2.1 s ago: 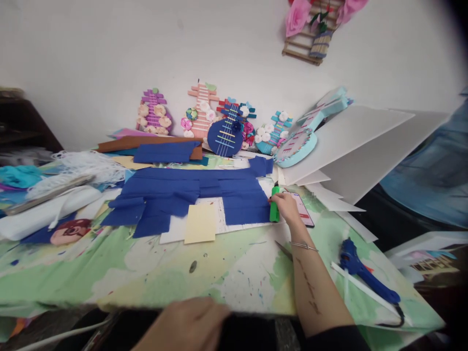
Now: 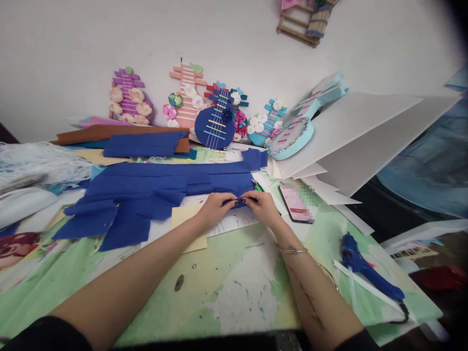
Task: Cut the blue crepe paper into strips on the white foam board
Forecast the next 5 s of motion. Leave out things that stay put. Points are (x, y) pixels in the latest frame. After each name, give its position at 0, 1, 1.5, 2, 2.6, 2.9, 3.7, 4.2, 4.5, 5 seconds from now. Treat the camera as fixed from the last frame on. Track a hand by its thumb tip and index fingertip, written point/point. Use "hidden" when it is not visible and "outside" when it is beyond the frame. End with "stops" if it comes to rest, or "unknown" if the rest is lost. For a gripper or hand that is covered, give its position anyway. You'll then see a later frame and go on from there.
gold-handled scissors: (285, 254) (285, 254) (285, 254) (300, 266) (291, 267) (281, 255) (258, 240) (254, 236) stops
large blue crepe paper sheet: (157, 193) (159, 194) (153, 193) (144, 189) (150, 185) (153, 181) (181, 161) (188, 166) stops
left hand: (237, 202)/(239, 206) (239, 202)/(239, 206) (237, 209)/(241, 209) (239, 213)/(244, 212) (242, 211)/(243, 212) (232, 219)/(242, 214) (241, 210)/(245, 211) (239, 215)/(245, 215) stops
right hand: (244, 199)/(238, 200) (243, 199)/(239, 202) (265, 181)/(260, 181) (318, 280)/(312, 278) (300, 281)/(293, 266) (270, 262)/(273, 255) (247, 231)/(254, 250) (242, 228)/(249, 243) stops

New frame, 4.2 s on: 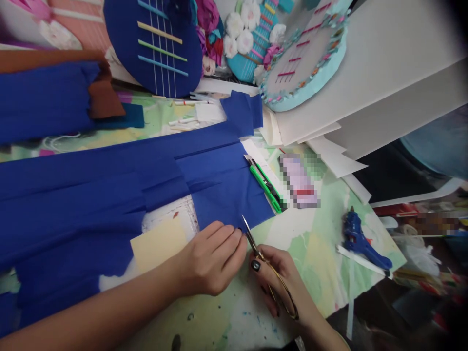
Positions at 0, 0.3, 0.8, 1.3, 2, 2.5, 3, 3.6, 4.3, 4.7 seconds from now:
gold-handled scissors: (260, 255) (258, 256) (258, 256) (257, 256) (256, 256) (257, 253) (254, 243) (253, 243) (252, 238) (252, 235)
right hand: (246, 264)/(257, 272) (244, 263)/(254, 272) (244, 264)/(254, 272) (242, 264)/(252, 272) (242, 264)/(251, 273) (244, 262)/(252, 271) (238, 250)/(249, 259) (237, 247)/(248, 258) (237, 242)/(245, 252) (236, 237)/(243, 247)

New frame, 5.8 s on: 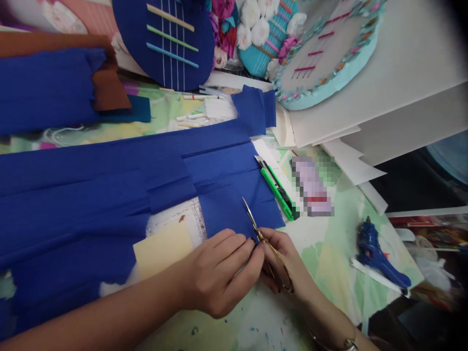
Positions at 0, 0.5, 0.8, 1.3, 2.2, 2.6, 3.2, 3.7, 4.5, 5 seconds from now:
gold-handled scissors: (261, 238) (260, 238) (260, 238) (259, 233) (257, 227) (257, 227) (256, 225) (255, 224) (255, 223) (253, 219)
right hand: (246, 244)/(255, 251) (244, 245)/(248, 248) (243, 245)/(246, 249) (248, 238)/(255, 248) (247, 231)/(254, 242) (248, 230)/(251, 240) (249, 225)/(254, 239) (245, 230)/(244, 238) (241, 232)/(252, 240) (242, 222)/(252, 235)

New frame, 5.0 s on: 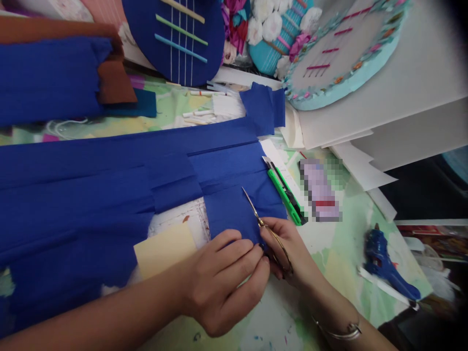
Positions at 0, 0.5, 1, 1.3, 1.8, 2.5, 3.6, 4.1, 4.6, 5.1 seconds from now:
green utility knife: (284, 194) (284, 194) (284, 194) (284, 194) (284, 194) (284, 194) hidden hidden (283, 190) (296, 186)
gold-handled scissors: (261, 223) (261, 223) (262, 221) (261, 221) (260, 221) (260, 222) (320, 273) (327, 276) hidden hidden
large blue crepe paper sheet: (120, 198) (121, 198) (121, 197) (122, 198) (122, 198) (122, 199) (48, 221) (48, 221) (102, 215) (81, 209)
left hand: (257, 287)/(267, 268) (256, 288)/(267, 267) (258, 288)/(268, 267) (259, 286)/(267, 268) (257, 287)/(269, 268) (258, 285)/(268, 268) (219, 157)/(220, 146) (206, 138)/(204, 128) (124, 151)/(107, 141) (85, 135)/(75, 136)
right hand: (250, 227)/(259, 240) (248, 233)/(259, 243) (251, 230)/(266, 243) (250, 227)/(263, 241) (251, 223)/(261, 241) (247, 227)/(259, 242) (323, 289)/(313, 275) (333, 259)/(325, 240) (287, 202)/(290, 196) (299, 200)/(292, 196)

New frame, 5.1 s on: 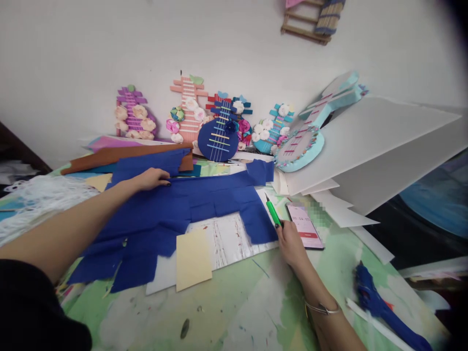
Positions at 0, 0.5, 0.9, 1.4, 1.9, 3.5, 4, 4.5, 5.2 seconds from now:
green utility knife: (273, 214) (275, 218) (270, 221) (278, 218) (271, 221) (274, 221) (273, 222) (271, 223) (267, 224)
large blue crepe paper sheet: (168, 210) (172, 203) (169, 198) (162, 194) (151, 204) (167, 219) stops
small cut piece of blue crepe paper: (224, 200) (224, 200) (224, 200) (224, 200) (224, 200) (224, 200) (224, 200) (224, 200) (218, 215)
left hand: (171, 184)/(166, 184) (179, 172)/(177, 172) (175, 162)/(169, 161) (177, 144)/(167, 144) (169, 151)/(158, 149) unknown
right hand: (279, 225)/(277, 225) (272, 227)/(276, 228) (274, 231)/(275, 231) (277, 228)/(276, 229) (270, 231)/(270, 231) (269, 228)/(271, 235) (269, 229)/(271, 236) (265, 233)/(269, 237) (262, 239)/(270, 237)

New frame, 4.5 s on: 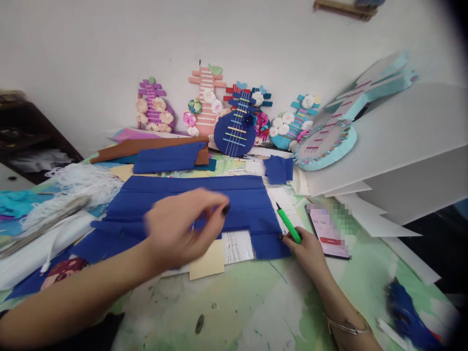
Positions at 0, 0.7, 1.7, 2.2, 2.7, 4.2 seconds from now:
green utility knife: (289, 224) (285, 225) (285, 226) (292, 222) (298, 218) (301, 213)
small cut piece of blue crepe paper: (235, 219) (234, 211) (233, 200) stops
pale yellow card: (208, 261) (208, 261) (208, 261) (208, 261) (207, 255) (278, 222)
left hand: (220, 200)/(224, 197) (227, 201)/(226, 200) (224, 189)/(223, 189) (230, 216)/(223, 213) (208, 277)/(213, 271) (255, 268)/(256, 237)
right hand: (284, 235)/(287, 239) (280, 240)/(288, 240) (281, 243)/(288, 240) (286, 230)/(292, 237) (287, 228)/(292, 235) (288, 225)/(291, 211)

